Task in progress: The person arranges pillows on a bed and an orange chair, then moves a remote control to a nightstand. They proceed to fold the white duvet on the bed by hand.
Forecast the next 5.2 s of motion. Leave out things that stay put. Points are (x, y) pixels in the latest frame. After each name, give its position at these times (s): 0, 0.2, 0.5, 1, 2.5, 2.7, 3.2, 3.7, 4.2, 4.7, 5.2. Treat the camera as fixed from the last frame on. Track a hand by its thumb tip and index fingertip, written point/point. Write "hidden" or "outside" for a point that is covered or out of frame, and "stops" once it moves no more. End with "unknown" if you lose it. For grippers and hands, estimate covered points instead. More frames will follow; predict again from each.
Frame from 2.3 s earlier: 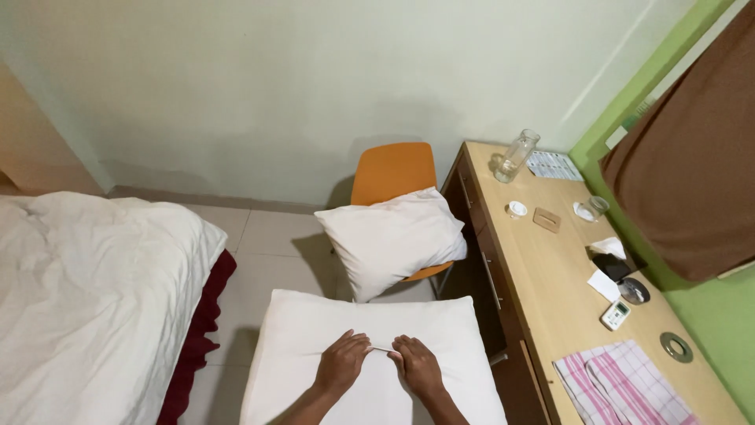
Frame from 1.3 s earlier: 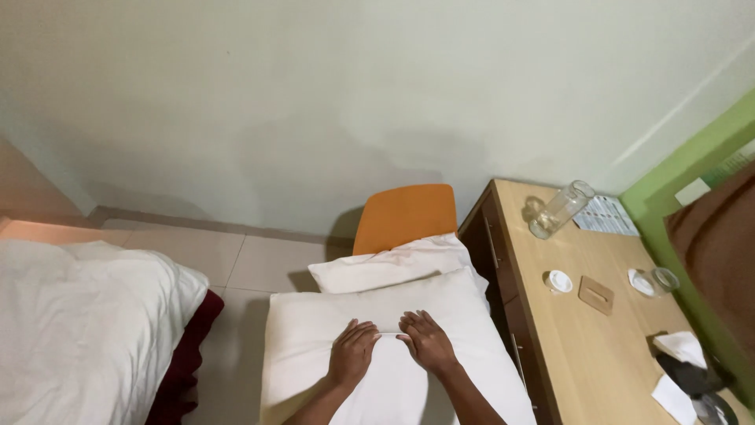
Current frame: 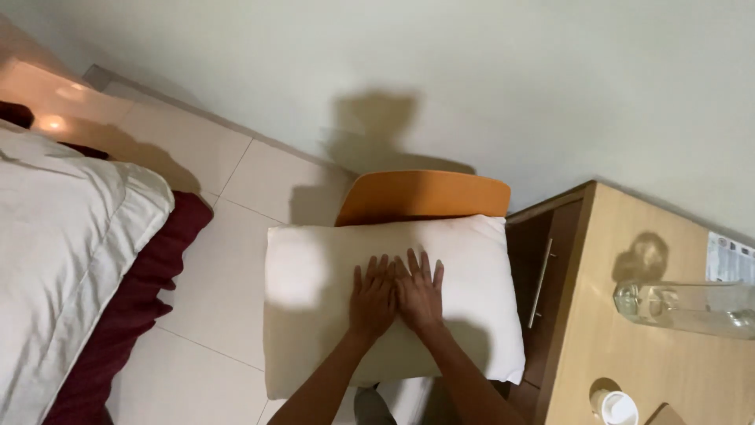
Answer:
white pillow: (393, 302) (370, 303) (370, 303) (370, 303) (370, 303) (370, 303) (370, 303) (370, 303) hidden hidden hidden
left hand: (392, 285)/(387, 262) (366, 271)/(362, 250) (305, 279)/(291, 256) (339, 300)/(330, 277) (330, 319)/(321, 294) (316, 325)/(305, 299) (277, 358)/(258, 339) (198, 286)/(174, 280) (55, 117)/(18, 112) (3, 12)/outside outside
right hand: (396, 277)/(399, 254) (403, 267)/(415, 241) (450, 257)/(465, 235) (373, 292)/(384, 264) (347, 317)/(349, 291) (389, 309)/(399, 281) (456, 307)/(477, 291) unknown

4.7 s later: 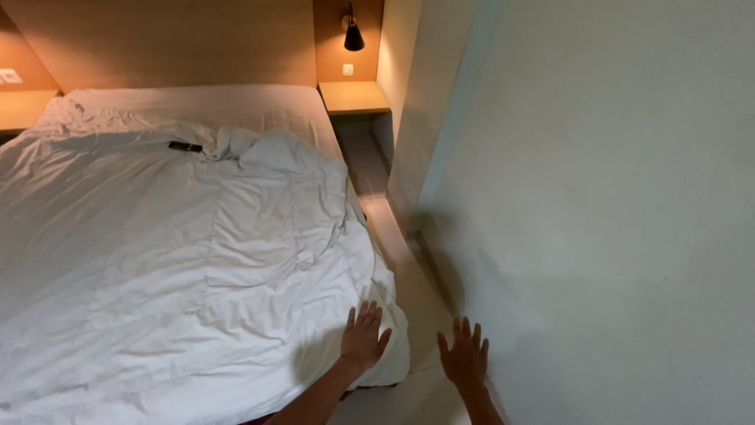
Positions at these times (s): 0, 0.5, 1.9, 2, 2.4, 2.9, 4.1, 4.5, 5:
left hand: (388, 334)/(377, 310) (398, 254)/(387, 238) (378, 157)/(363, 151) (373, 154)/(358, 149) (351, 152)/(336, 149) (331, 142)/(315, 140) (300, 136)/(286, 138) (283, 133)/(270, 135) (271, 130)/(258, 131)
right hand: (439, 336)/(459, 322) (426, 252)/(440, 241) (391, 148)/(392, 138) (385, 147)/(384, 138) (358, 140)/(356, 131) (335, 133)/(330, 123) (300, 124)/(291, 117) (283, 123)/(274, 116) (263, 118)/(252, 111)

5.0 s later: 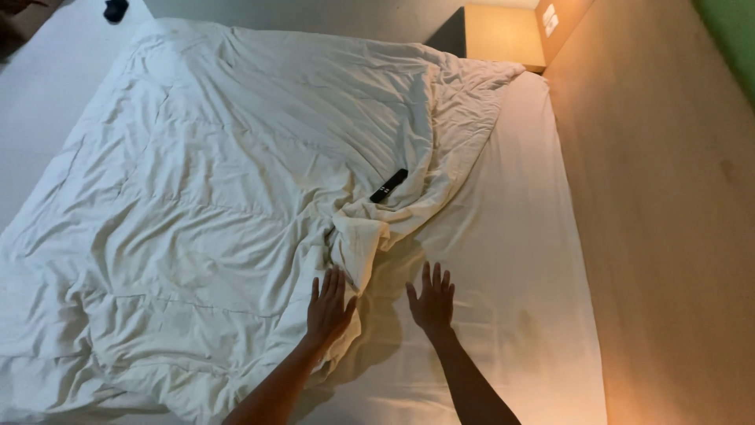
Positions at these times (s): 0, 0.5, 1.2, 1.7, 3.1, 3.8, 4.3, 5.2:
black remote control: (388, 185) (388, 185) (388, 185) (387, 181) (404, 202) (427, 260) (465, 301) (551, 399)
left hand: (354, 298)/(339, 270) (364, 247)/(355, 220) (382, 211)/(378, 195) (384, 212)/(380, 196) (380, 230)/(389, 211) (397, 267)/(413, 254) (432, 296)/(453, 284) (522, 384)/(548, 382)
right hand: (406, 283)/(426, 260) (384, 241)/(404, 221) (383, 207)/(391, 192) (383, 208)/(389, 193) (400, 223)/(393, 200) (427, 266)/(423, 249) (456, 305)/(465, 285) (530, 408)/(560, 393)

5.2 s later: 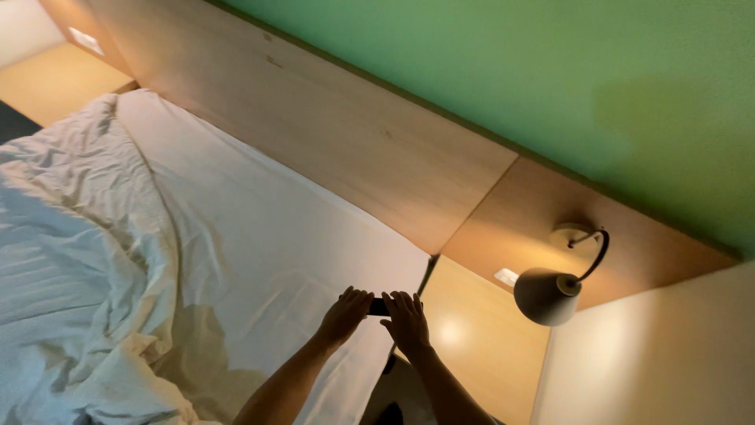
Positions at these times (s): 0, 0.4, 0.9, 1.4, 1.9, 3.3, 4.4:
black remote control: (380, 307) (422, 305) (435, 293) (438, 286) (435, 288) (452, 397) hidden
left hand: (364, 314)/(372, 294) (407, 306)/(415, 293) (422, 291)/(428, 285) (426, 287)/(434, 281) (424, 297)/(434, 281) outside/(250, 412) outside
right hand: (381, 321)/(382, 292) (424, 316)/(429, 294) (437, 305)/(441, 285) (440, 297)/(445, 280) (437, 299)/(444, 282) (272, 412)/(269, 373) outside

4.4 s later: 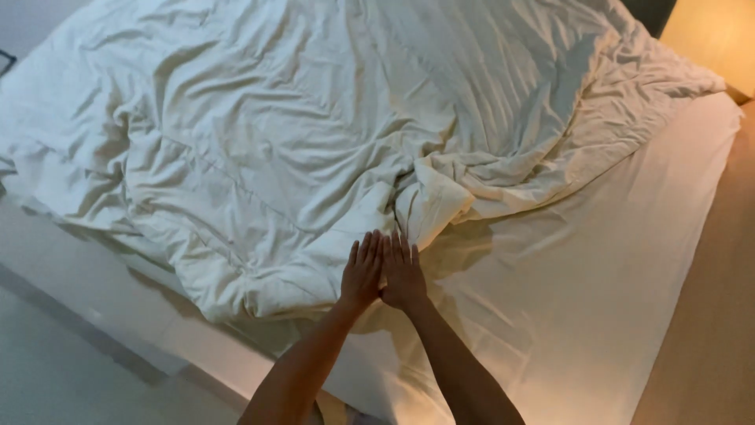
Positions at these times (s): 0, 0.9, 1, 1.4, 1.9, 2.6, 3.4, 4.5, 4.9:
white duvet: (324, 118) (347, 110) (354, 102) (345, 111) (336, 115) (360, 126) (344, 119) (337, 77) (335, 84)
left hand: (386, 279)/(382, 238) (375, 272)/(375, 246) (375, 273)/(376, 254) (378, 278)/(373, 252) (373, 273)/(369, 242) (377, 286)/(373, 255) (371, 282)/(367, 253) (366, 259)/(366, 230) (379, 263)/(380, 241)
right hand: (378, 289)/(388, 240) (381, 264)/(376, 236) (381, 262)/(375, 240) (380, 267)/(374, 238) (377, 265)/(371, 237) (381, 281)/(373, 250) (385, 277)/(369, 248) (377, 250)/(373, 235) (384, 241)/(379, 231)

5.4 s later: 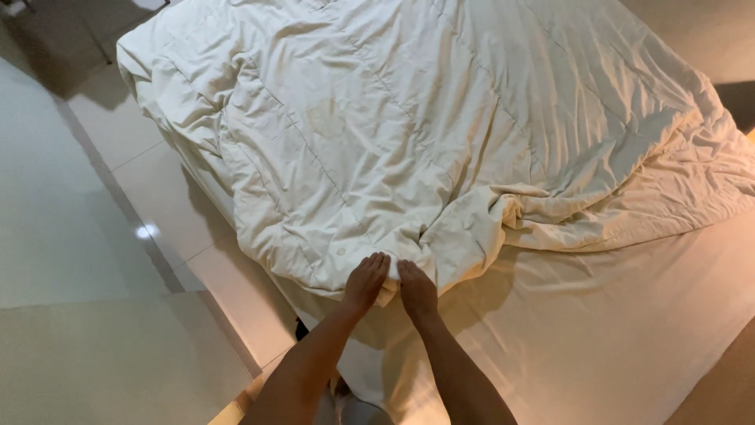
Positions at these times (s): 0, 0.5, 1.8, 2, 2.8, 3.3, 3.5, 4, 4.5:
white duvet: (389, 118) (397, 121) (400, 124) (398, 132) (374, 168) (364, 178) (369, 178) (361, 185) (357, 176)
left hand: (381, 274)/(385, 259) (386, 334)/(395, 322) (354, 337)/(363, 330) (354, 330)/(363, 323) (381, 291)/(376, 264) (379, 327)/(373, 295) (418, 315)/(406, 275) (461, 305)/(456, 265) (449, 307)/(459, 281)
right hand: (402, 280)/(401, 261) (406, 278)/(399, 261) (368, 328)/(357, 287) (369, 322)/(361, 290) (378, 284)/(382, 259) (379, 322)/(386, 297) (429, 288)/(448, 269) (454, 247)/(481, 229) (468, 266)/(488, 237)

